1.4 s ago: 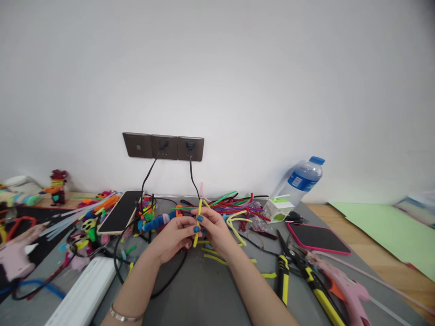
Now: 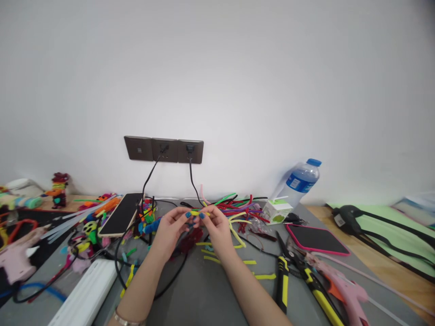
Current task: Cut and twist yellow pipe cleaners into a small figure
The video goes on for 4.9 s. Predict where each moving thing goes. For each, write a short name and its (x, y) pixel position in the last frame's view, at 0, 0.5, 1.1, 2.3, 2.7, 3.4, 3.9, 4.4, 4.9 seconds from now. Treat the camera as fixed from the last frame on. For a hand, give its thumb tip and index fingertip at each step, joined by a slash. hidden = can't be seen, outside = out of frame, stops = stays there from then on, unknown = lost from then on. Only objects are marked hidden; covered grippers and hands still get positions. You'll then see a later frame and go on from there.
yellow pipe cleaner: (195, 214) (195, 214) (193, 213) (189, 213) (187, 218) (193, 221) (192, 227) (197, 218) (193, 220)
left hand: (191, 213)/(190, 211) (190, 215)/(189, 214) (192, 214)/(191, 210) (189, 214)/(189, 207) (186, 215)/(186, 209) (192, 219)/(188, 210) (193, 221)/(184, 220) (194, 219)/(192, 231) (190, 218)/(189, 233)
right hand: (201, 213)/(200, 215) (201, 213)/(203, 216) (201, 214)/(203, 217) (192, 223)/(191, 228) (192, 224)/(197, 221) (191, 228)/(196, 228) (189, 228)/(191, 226) (194, 219)/(196, 219) (193, 222)/(193, 222)

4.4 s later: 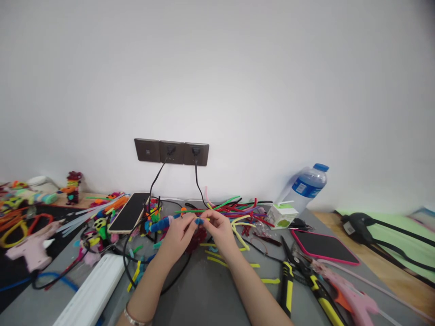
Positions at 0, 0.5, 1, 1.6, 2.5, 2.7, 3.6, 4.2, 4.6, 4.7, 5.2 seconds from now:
left hand: (199, 219)/(196, 231) (195, 219)/(193, 233) (196, 215)/(193, 229) (209, 226)/(213, 236) (208, 230)/(211, 214) (204, 222)/(207, 213) (200, 219)/(196, 220) (193, 214)/(192, 215) (194, 214)/(192, 215) (195, 214)/(192, 215) (198, 217)/(198, 218)
right hand: (199, 219)/(201, 220) (198, 222)/(198, 222) (205, 217)/(205, 220) (206, 212)/(202, 215) (210, 213)/(205, 214) (208, 214)/(203, 210) (201, 216)/(200, 212) (199, 217)/(198, 220) (201, 218)/(199, 218) (202, 217)/(200, 216) (205, 214)/(206, 215)

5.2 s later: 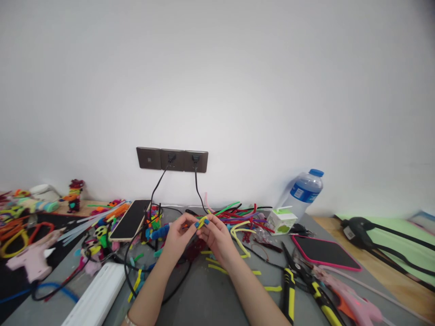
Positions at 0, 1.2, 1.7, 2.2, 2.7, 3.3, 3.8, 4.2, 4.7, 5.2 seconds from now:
yellow pipe cleaner: (202, 223) (202, 227) (204, 230) (202, 231) (204, 226) (203, 223) (200, 223) (200, 223) (199, 222) (201, 227)
left hand: (199, 224)/(199, 225) (200, 225)/(203, 226) (205, 234)/(199, 233) (203, 234)/(197, 235) (195, 230)/(200, 231) (200, 227)/(196, 223) (196, 225)/(196, 223) (197, 224)/(199, 220) (199, 225)/(198, 221) (197, 228)/(202, 227)
right hand: (205, 221)/(206, 221) (205, 221)/(208, 224) (206, 221)/(205, 223) (204, 222)/(204, 223) (207, 219)/(210, 221) (204, 221)/(206, 226) (202, 223)/(206, 230) (203, 223)/(206, 227) (203, 222)/(206, 227) (201, 224)/(205, 231)

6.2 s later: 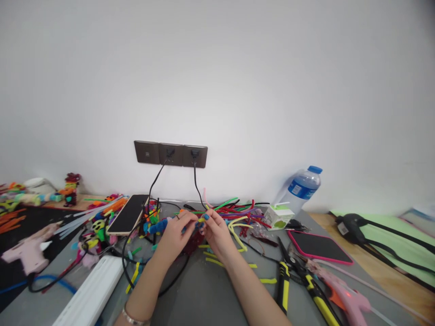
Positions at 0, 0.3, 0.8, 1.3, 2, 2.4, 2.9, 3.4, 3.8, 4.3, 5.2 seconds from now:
yellow pipe cleaner: (202, 220) (204, 222) (205, 225) (200, 222) (202, 221) (196, 215) (192, 215) (198, 221) (196, 216) (196, 213) (197, 219)
yellow pipe cleaner: (205, 246) (205, 246) (205, 246) (205, 246) (205, 246) (205, 246) (205, 246) (218, 251) (232, 196) (214, 211) (217, 212)
left hand: (195, 222)/(200, 224) (202, 225)/(200, 232) (205, 227)/(199, 235) (197, 225)/(196, 233) (197, 226)/(200, 230) (194, 217)/(195, 214) (190, 212)/(186, 202) (197, 220)/(190, 215) (193, 216)/(194, 209) (193, 213)/(192, 210) (193, 217)/(193, 217)
right hand: (205, 215)/(207, 220) (207, 213)/(209, 221) (205, 215)/(208, 223) (203, 216)/(204, 222) (203, 215)/(206, 222) (203, 215)/(205, 219) (215, 214)/(212, 218) (234, 251)/(227, 251) (224, 201)/(227, 203) (210, 212)/(212, 212) (207, 214)/(211, 214)

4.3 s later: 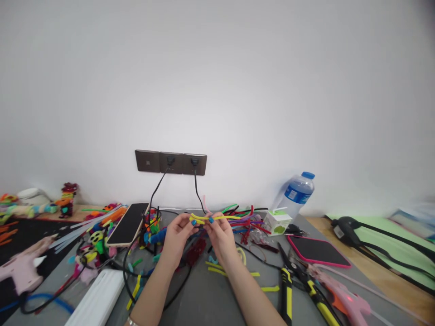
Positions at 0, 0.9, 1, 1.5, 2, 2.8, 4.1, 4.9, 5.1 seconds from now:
yellow pipe cleaner: (198, 221) (199, 227) (201, 228) (202, 229) (198, 228) (201, 236) (194, 218) (200, 226) (202, 232)
left hand: (195, 220)/(193, 217) (194, 225)/(195, 224) (196, 228)/(195, 227) (196, 229)/(195, 230) (196, 227)/(189, 228) (197, 231)/(192, 232) (199, 224)/(197, 233) (205, 232)/(198, 243) (206, 239)/(197, 247)
right hand: (211, 219)/(214, 219) (209, 221)/(212, 221) (209, 222)/(213, 220) (208, 221)/(213, 220) (207, 225)/(206, 226) (207, 236)/(205, 237) (205, 227)/(205, 226) (207, 225)/(206, 225) (205, 229)/(205, 227)

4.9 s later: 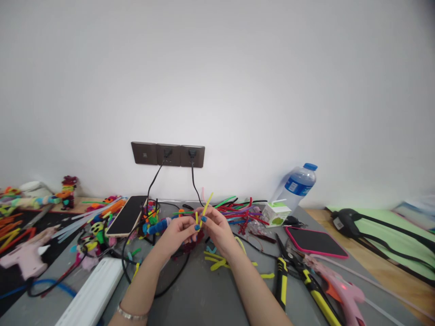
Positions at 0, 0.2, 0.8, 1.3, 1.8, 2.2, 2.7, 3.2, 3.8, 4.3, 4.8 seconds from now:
yellow pipe cleaner: (196, 218) (198, 224) (197, 221) (197, 219) (192, 213) (189, 211) (186, 211) (185, 211) (189, 214) (192, 215) (196, 225)
yellow pipe cleaner: (205, 209) (205, 214) (209, 210) (212, 212) (212, 221) (210, 227) (207, 225) (208, 223) (206, 218) (206, 219) (203, 220)
left hand: (201, 224)/(194, 234) (202, 230)/(194, 239) (198, 225)/(201, 227) (196, 223)/(200, 222) (199, 216)/(198, 216) (194, 215)/(193, 214) (192, 214)/(190, 213) (193, 214)/(191, 212) (196, 219)/(193, 218) (198, 223)/(195, 222) (202, 234)/(195, 230)

